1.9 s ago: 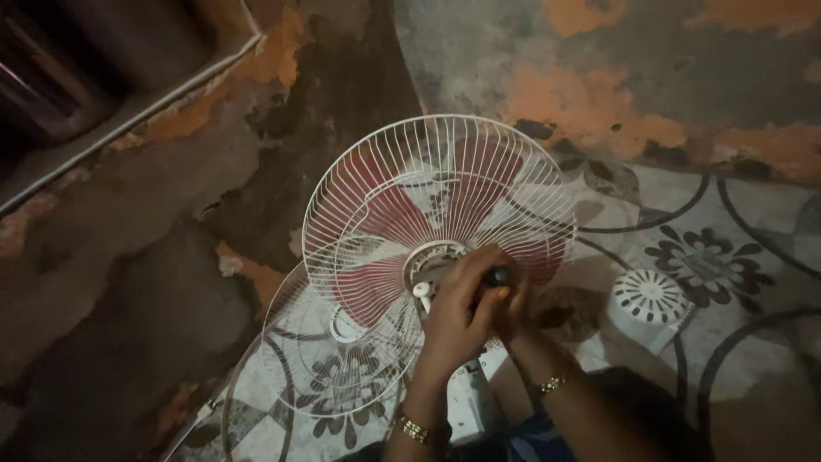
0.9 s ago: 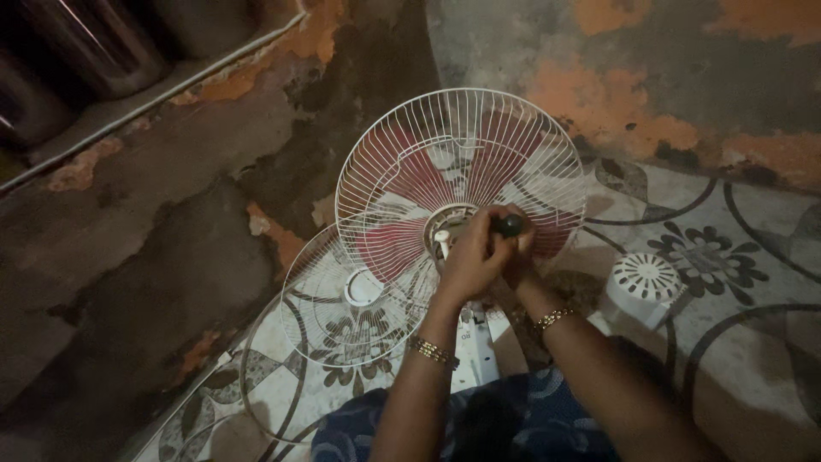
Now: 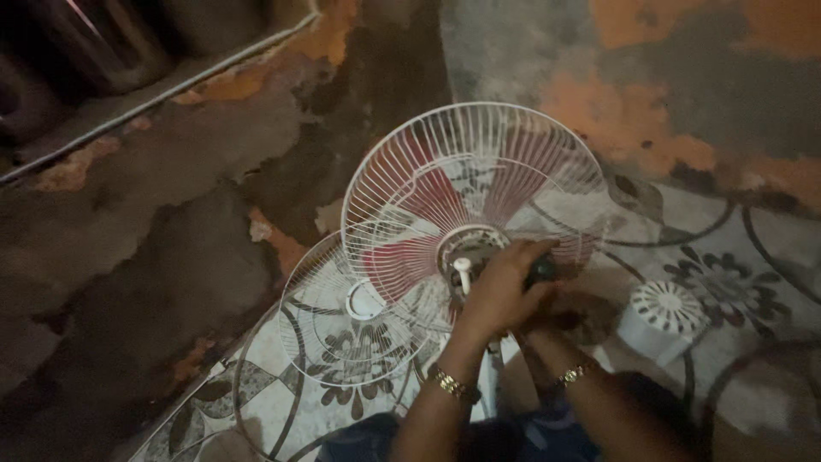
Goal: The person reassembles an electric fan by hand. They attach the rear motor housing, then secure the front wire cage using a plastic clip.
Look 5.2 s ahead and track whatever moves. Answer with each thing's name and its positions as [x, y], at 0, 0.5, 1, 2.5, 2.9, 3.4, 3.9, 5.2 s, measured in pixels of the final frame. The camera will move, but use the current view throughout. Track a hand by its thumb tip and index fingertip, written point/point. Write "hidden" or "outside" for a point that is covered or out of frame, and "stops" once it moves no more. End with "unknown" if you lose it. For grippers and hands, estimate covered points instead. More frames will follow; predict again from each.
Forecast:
green-handled screwdriver: [541, 269] [549, 278] [548, 278] [550, 270] [546, 268] [555, 266] [547, 251] [546, 264]
left hand: [553, 285]/[554, 240] [558, 295]/[563, 245] [567, 292]/[572, 257] [561, 269]/[563, 263] [565, 273]/[557, 252] [563, 270]/[562, 252] [547, 262]/[547, 228] [556, 277]/[553, 238]
right hand: [541, 272]/[518, 257] [542, 283]/[536, 266] [523, 296]/[531, 271] [565, 281]/[567, 263] [567, 278]/[568, 264] [568, 278]/[571, 262] [550, 266]/[558, 247] [533, 281]/[556, 249]

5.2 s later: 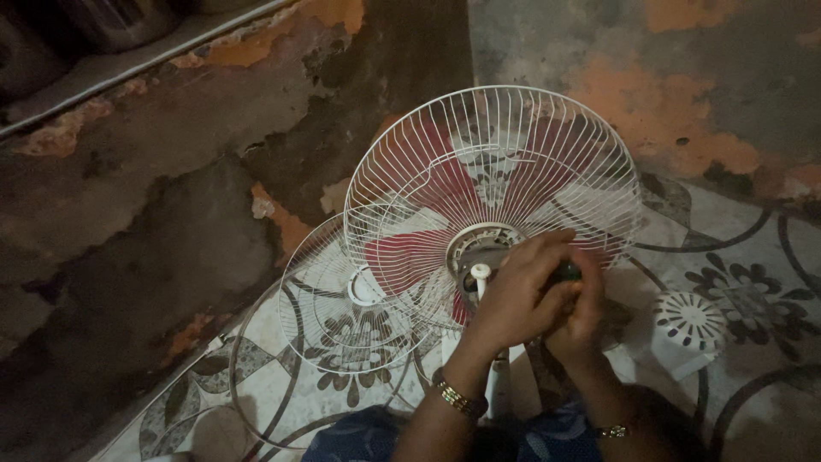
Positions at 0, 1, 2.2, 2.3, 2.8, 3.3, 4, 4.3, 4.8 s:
green-handled screwdriver: [564, 272] [562, 299] [558, 290] [555, 294] [554, 287] [561, 287] [555, 295] [551, 291] [557, 284]
left hand: [575, 289]/[575, 244] [585, 322]/[586, 292] [562, 309]/[565, 283] [560, 313]/[562, 292] [558, 306]/[565, 276] [560, 305]/[564, 287] [564, 310]/[565, 279] [562, 310]/[565, 285] [561, 306]/[571, 277]
right hand: [548, 287]/[576, 255] [547, 292]/[538, 269] [561, 299]/[570, 275] [554, 299]/[569, 282] [558, 294]/[572, 277] [558, 295]/[579, 277] [562, 305]/[574, 280] [558, 300]/[569, 285] [560, 296]/[573, 282]

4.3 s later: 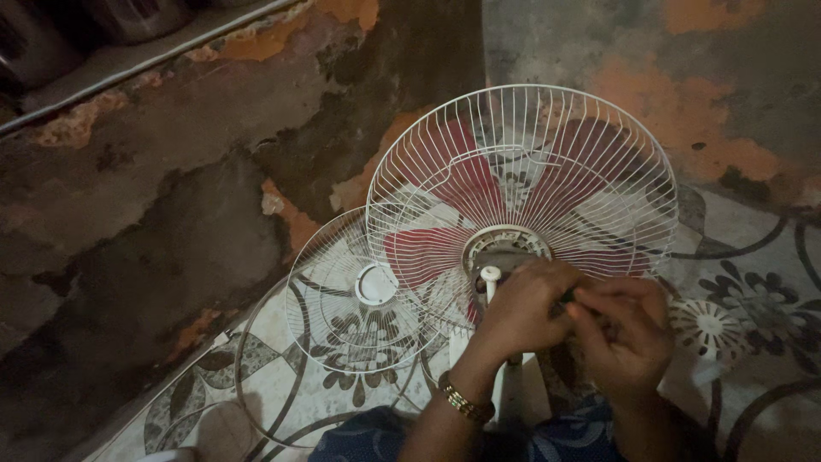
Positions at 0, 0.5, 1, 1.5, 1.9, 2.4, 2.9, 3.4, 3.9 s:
green-handled screwdriver: [566, 296] [573, 290] [572, 287] [580, 290] [575, 282] [567, 286] [596, 308] [583, 281] [574, 279]
left hand: [577, 316]/[580, 291] [576, 312]/[587, 282] [579, 312]/[584, 282] [576, 309]/[589, 267] [575, 301]/[558, 267] [559, 307]/[549, 276] [549, 307]/[532, 310] [546, 307]/[527, 309] [537, 303]/[518, 306]
right hand: [572, 306]/[585, 291] [576, 301]/[590, 288] [578, 299]/[589, 285] [567, 297]/[597, 277] [577, 293]/[599, 266] [574, 293]/[588, 271] [586, 289]/[606, 276] [585, 280]/[615, 262] [584, 277]/[602, 264]

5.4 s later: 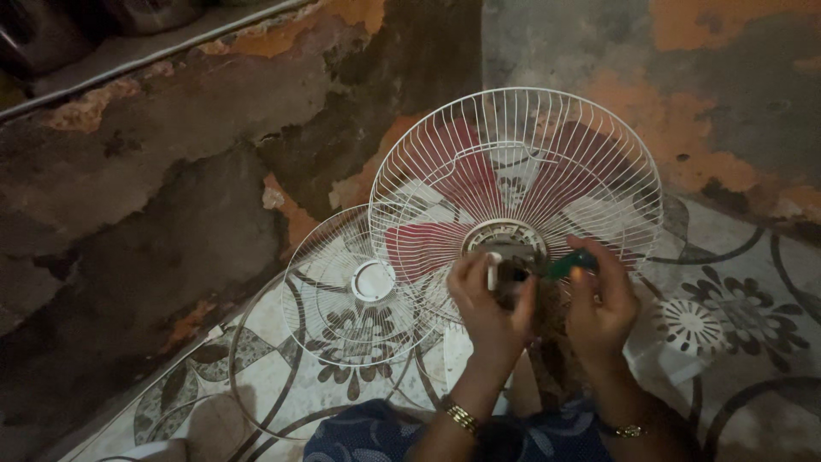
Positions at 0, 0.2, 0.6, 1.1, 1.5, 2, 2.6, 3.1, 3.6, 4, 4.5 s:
green-handled screwdriver: [568, 264] [564, 267] [563, 269] [568, 264] [568, 260] [576, 262] [577, 269] [577, 272] [569, 276] [569, 277] [567, 283]
left hand: [530, 281]/[489, 255] [531, 278]/[491, 241] [524, 281]/[502, 249] [554, 278]/[538, 240] [567, 276]/[552, 253] [567, 274]/[553, 254] [568, 280]/[554, 261] [568, 286]/[559, 262] [558, 284]/[555, 257] [561, 289]/[555, 259] [564, 294]/[553, 261]
right hand: [575, 269]/[586, 242] [572, 272]/[580, 243] [562, 269]/[580, 249] [571, 267]/[590, 248] [570, 271]/[586, 243] [574, 272]/[585, 245] [569, 274]/[585, 248] [566, 279]/[585, 252] [557, 287]/[586, 260] [568, 295]/[579, 262] [569, 295]/[577, 262]

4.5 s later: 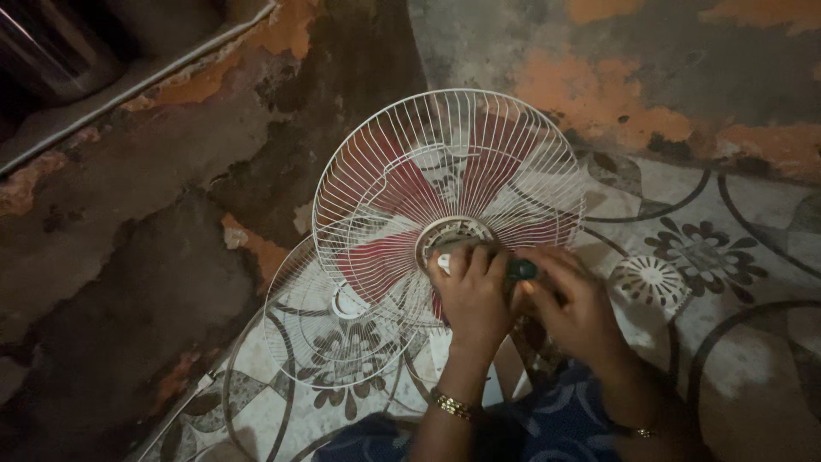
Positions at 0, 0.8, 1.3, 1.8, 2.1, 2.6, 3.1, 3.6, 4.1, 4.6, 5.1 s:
green-handled screwdriver: [521, 269] [527, 268] [529, 264] [529, 268] [543, 255] [519, 255] [538, 253] [505, 258] [509, 295] [484, 258] [472, 254]
left hand: [523, 280]/[506, 250] [520, 280]/[507, 251] [519, 277]/[504, 250] [519, 280]/[505, 250] [457, 267]/[434, 247] [456, 284]/[444, 258] [456, 287]/[446, 259] [457, 287]/[445, 255] [458, 284]/[447, 256] stops
right hand: [525, 281]/[526, 247] [512, 282]/[536, 251] [516, 285]/[531, 247] [520, 276]/[525, 247] [540, 259]/[547, 240] [517, 262]/[533, 239] [550, 257]/[568, 244] [505, 263]/[526, 250] [502, 304]/[505, 301] [533, 279]/[525, 290] [492, 291]/[501, 290]

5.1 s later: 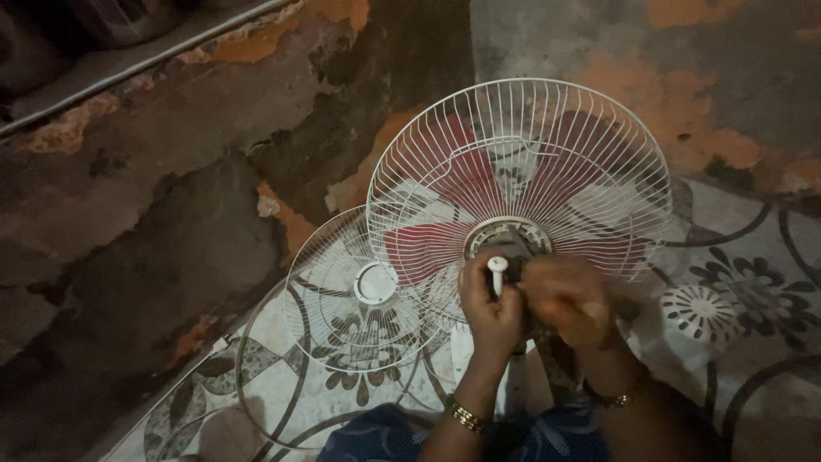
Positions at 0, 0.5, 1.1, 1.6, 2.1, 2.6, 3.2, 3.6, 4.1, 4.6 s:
green-handled screwdriver: [530, 259] [536, 304] [533, 291] [542, 294] [551, 298] [551, 301] [617, 295] [621, 294] [610, 291] [606, 276]
left hand: [506, 286]/[501, 254] [510, 283]/[502, 250] [553, 284]/[547, 244] [542, 296]/[544, 250] [544, 299]/[546, 259] [551, 293]/[537, 265] [510, 288]/[502, 266] stops
right hand: [548, 300]/[554, 300] [554, 265]/[545, 282] [548, 285]/[553, 284] [545, 306]/[554, 282] [547, 309]/[579, 292] [539, 311]/[563, 290] [592, 270]/[593, 270] [595, 265]/[599, 270] [588, 265]/[590, 270] [568, 249]/[600, 244]

